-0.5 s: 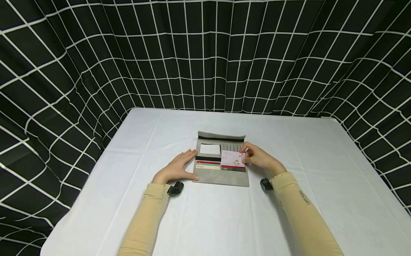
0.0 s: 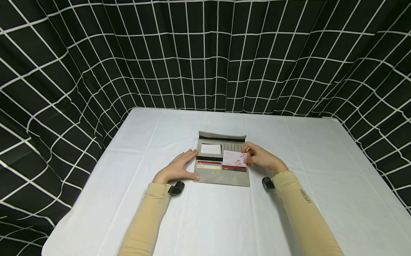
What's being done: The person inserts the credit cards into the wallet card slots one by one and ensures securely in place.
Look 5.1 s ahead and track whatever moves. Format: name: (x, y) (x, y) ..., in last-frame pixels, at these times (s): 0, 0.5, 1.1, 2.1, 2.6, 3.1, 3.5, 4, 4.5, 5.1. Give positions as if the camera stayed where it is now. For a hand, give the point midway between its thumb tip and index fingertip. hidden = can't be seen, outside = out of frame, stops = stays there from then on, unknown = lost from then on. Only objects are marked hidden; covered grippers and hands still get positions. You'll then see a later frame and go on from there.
right hand: (248, 157) (247, 158) (244, 163) (245, 166) (243, 166) (241, 168) stops

